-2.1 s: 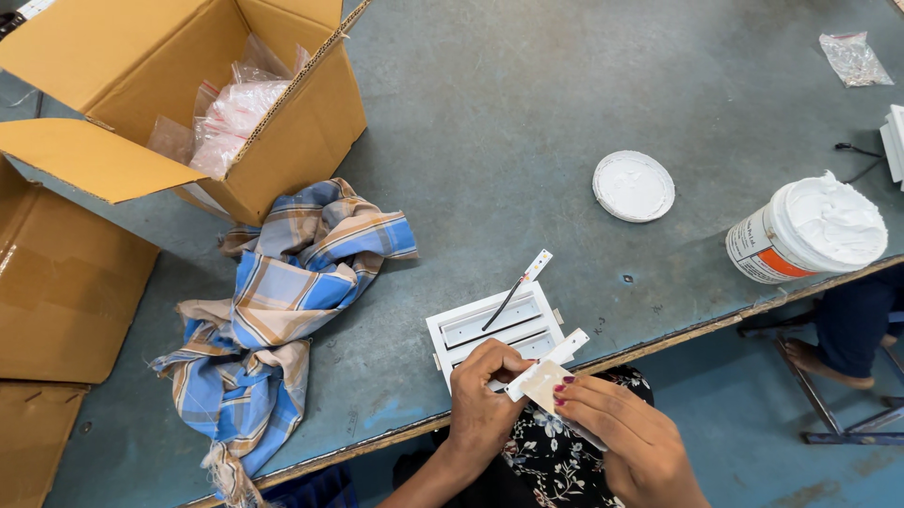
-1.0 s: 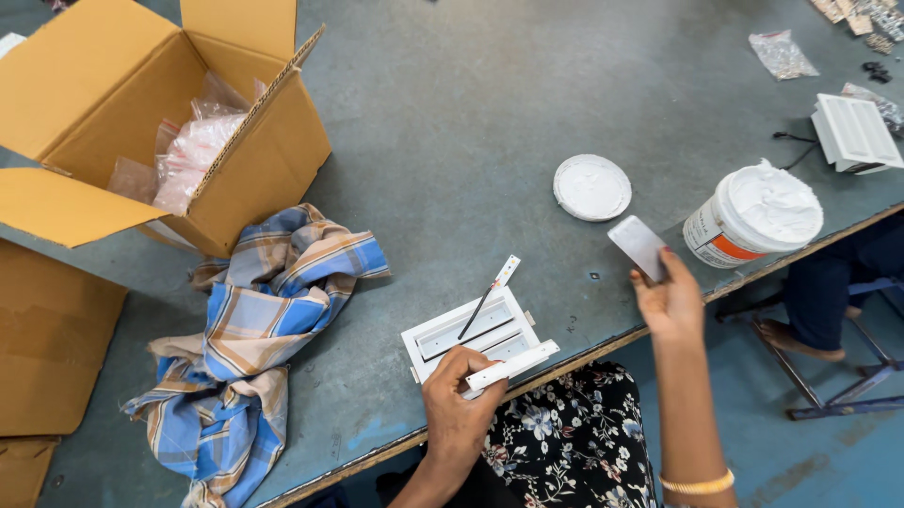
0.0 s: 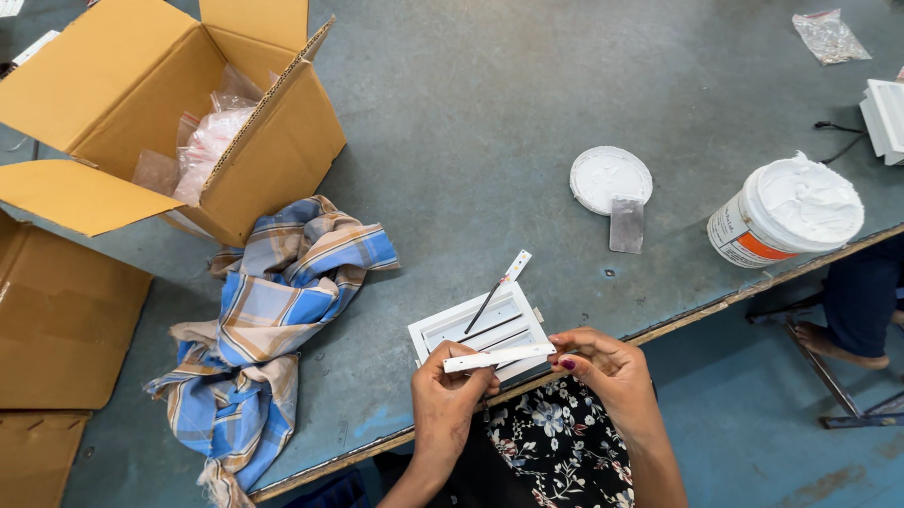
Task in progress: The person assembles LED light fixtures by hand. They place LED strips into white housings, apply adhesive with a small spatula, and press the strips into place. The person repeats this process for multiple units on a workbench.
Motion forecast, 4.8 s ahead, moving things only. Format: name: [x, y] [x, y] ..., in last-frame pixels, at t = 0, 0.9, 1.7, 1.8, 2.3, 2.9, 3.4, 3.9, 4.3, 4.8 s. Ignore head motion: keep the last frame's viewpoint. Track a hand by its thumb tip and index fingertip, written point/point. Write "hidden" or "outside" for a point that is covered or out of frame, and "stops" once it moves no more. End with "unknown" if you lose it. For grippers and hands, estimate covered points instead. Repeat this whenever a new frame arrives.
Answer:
white LED strip with wire: [499, 357] [497, 338] [491, 357] [491, 357] [494, 350] [492, 348] [495, 341] [515, 385] stops
white light fixture housing: [479, 339] [479, 339] [479, 339] [479, 339] [479, 339] [479, 339] [481, 341] [494, 371] stops
left hand: [489, 365]/[484, 367] [444, 368]/[445, 322] [448, 397]/[442, 363] [447, 395]/[441, 365] [465, 378]/[457, 356] [477, 367]/[479, 343] [480, 363]/[474, 340] [500, 403]/[495, 381] [502, 413]/[497, 394] [500, 406]/[494, 385]
right hand: [565, 359]/[556, 339] [572, 336]/[558, 339] [553, 327]/[550, 343] [552, 326]/[549, 341] [554, 316]/[547, 327] [553, 325]/[548, 337] [525, 376]/[518, 348] [552, 405]/[540, 384] [551, 410]/[539, 383] [502, 432]/[492, 430]

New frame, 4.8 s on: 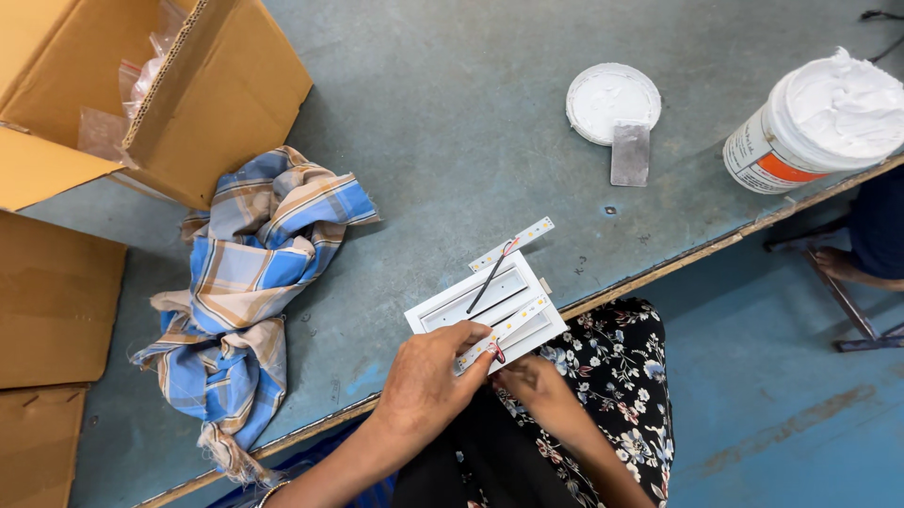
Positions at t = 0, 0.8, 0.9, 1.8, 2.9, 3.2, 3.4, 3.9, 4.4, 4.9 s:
white light fixture housing: [486, 315] [487, 314] [485, 314] [486, 314] [492, 311] [497, 322] [499, 322] [505, 326] [506, 328] [511, 336]
right hand: [501, 376]/[492, 374] [508, 366]/[510, 358] [511, 370]/[513, 362] [519, 352]/[515, 352] [502, 346]/[504, 349] [506, 349]/[512, 355] [507, 348]/[512, 352] [506, 346]/[511, 351] [507, 348]/[514, 355] [511, 349]/[506, 354]

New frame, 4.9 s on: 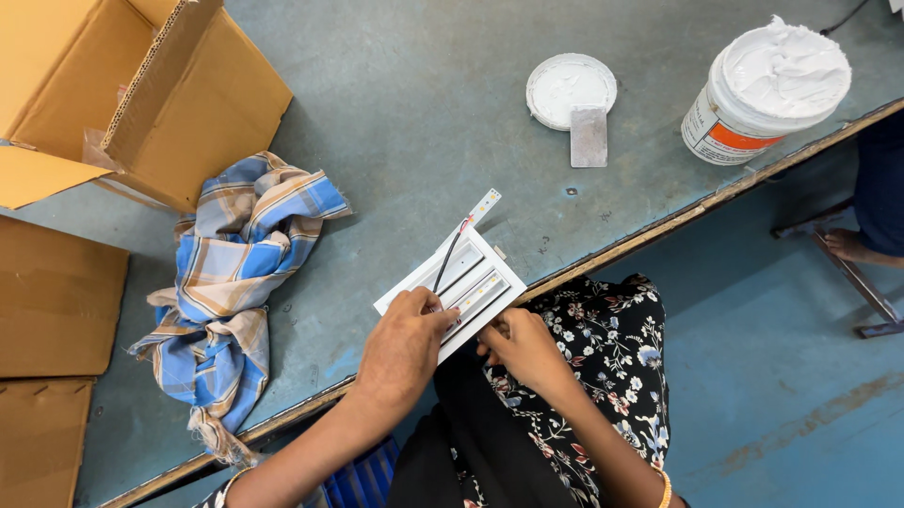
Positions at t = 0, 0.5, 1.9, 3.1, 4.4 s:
white LED strip with wire: [465, 305] [469, 302] [466, 272] [471, 299] [459, 308]
left hand: [441, 327]/[456, 312] [448, 320]/[461, 306] [449, 315]/[486, 275] [442, 323]/[461, 310] [422, 341]/[442, 328]
right hand: [476, 326]/[475, 332] [482, 337]/[486, 347] [478, 335]/[473, 347] [480, 337]/[478, 352] [488, 338]/[477, 339]

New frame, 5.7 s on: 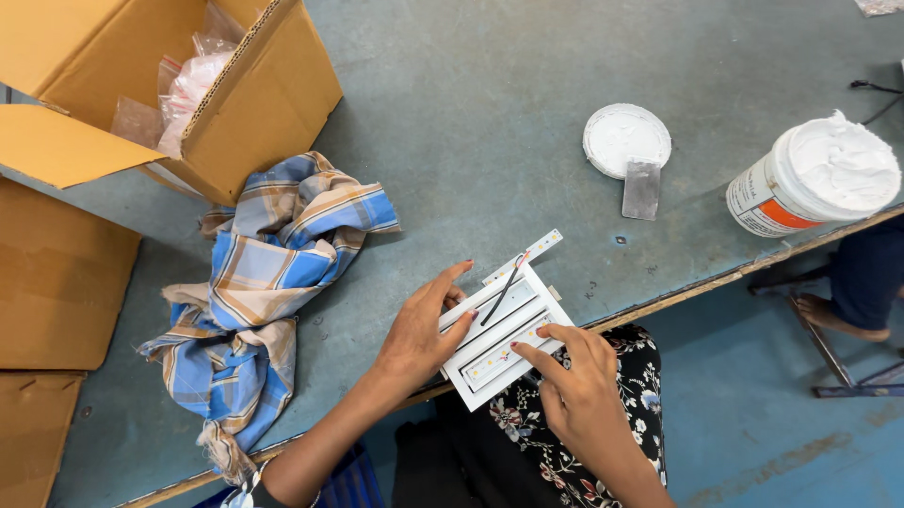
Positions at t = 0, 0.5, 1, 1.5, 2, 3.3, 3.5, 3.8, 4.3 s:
white LED strip with wire: [507, 353] [503, 348] [507, 347] [505, 348] [511, 334] [503, 251] stops
white light fixture housing: [503, 336] [500, 334] [501, 331] [501, 332] [501, 326] [498, 269] stops
blue and beige plaid cloth: [258, 294] [258, 294] [258, 294] [258, 294] [258, 294] [258, 282] [258, 280] [256, 284] [366, 322]
left hand: [471, 316]/[469, 263] [472, 313]/[470, 270] [474, 315]/[471, 276] [473, 317]/[470, 277] [468, 320]/[456, 270] [295, 269]/[277, 270] [300, 265]/[282, 263] [301, 284]/[289, 275] [496, 339]/[493, 325]
right hand: [549, 381]/[518, 346] [538, 367]/[511, 343] [550, 365]/[514, 344] [553, 358]/[517, 339] [541, 375]/[528, 354] [515, 302]/[507, 277] [521, 328]/[513, 288] [532, 331]/[525, 296] [515, 327]/[509, 292]

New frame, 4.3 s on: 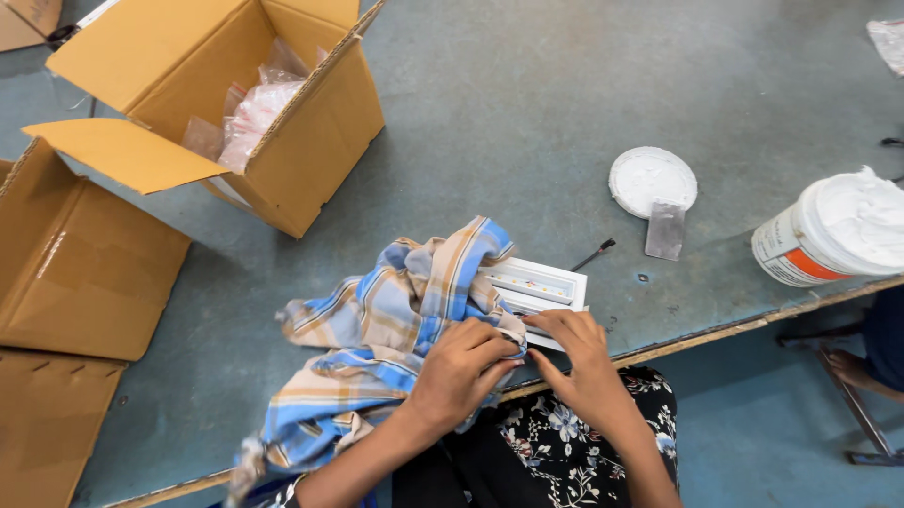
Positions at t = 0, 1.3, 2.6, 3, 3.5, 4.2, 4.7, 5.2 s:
white LED strip with wire: [530, 286] [530, 286] [530, 286] [530, 286] [530, 286] [536, 329] [538, 325] [540, 320]
white LED strip with wire: [507, 260] [507, 260] [546, 306] [551, 316] [508, 334] [492, 331] [494, 285] [554, 333]
white light fixture housing: [527, 302] [527, 302] [520, 348] [515, 349] [513, 342] [517, 349] [529, 324] [528, 313]
blue and beige plaid cloth: [388, 339] [322, 317] [286, 316] stops
left hand: [513, 367]/[511, 352] [294, 333]/[293, 307] [499, 400]/[491, 339] [504, 405]/[501, 379] [495, 385]/[475, 308] [502, 410]/[530, 308] [501, 382]/[499, 287] [492, 374]/[506, 282]
right hand: [532, 357]/[529, 322] [485, 343]/[471, 316] [562, 353]/[555, 344] [571, 371]/[567, 354] [544, 369]/[540, 356] [588, 361]/[582, 343] [545, 383]/[550, 338] [539, 400]/[533, 394]

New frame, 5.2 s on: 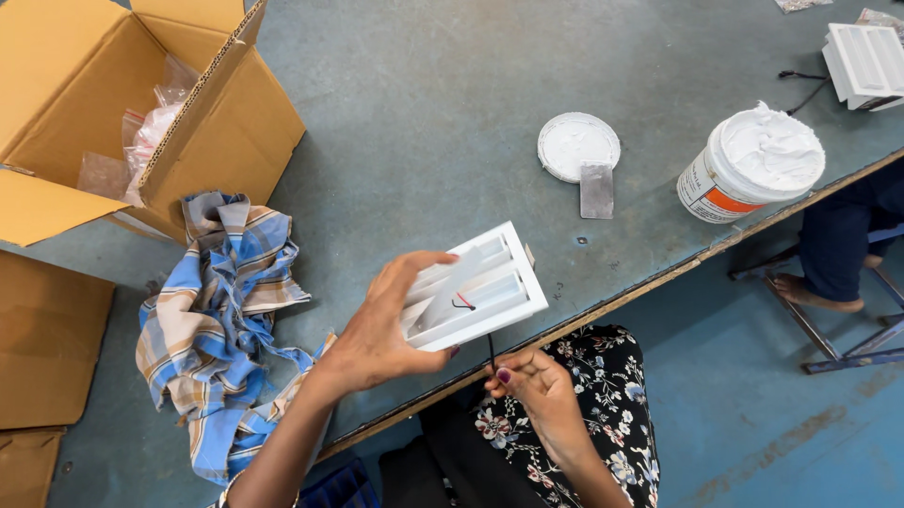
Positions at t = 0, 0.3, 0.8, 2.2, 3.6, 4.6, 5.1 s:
white LED strip with wire: [455, 299] [482, 325] [482, 333] [494, 357] [495, 350] [491, 342] [491, 331]
white light fixture housing: [470, 289] [483, 312] [482, 321] stops
left hand: [447, 356]/[446, 263] [455, 363]/[482, 282] [469, 375]/[474, 300] [458, 377]/[459, 362] [468, 372]/[457, 336] [457, 352]/[460, 332] [454, 335]/[453, 329]
right hand: [504, 373]/[499, 367] [528, 392]/[525, 380] [517, 339]/[509, 318] [540, 361]/[537, 352] [534, 356]/[525, 324] [539, 349]/[529, 330] [546, 334]/[539, 322]

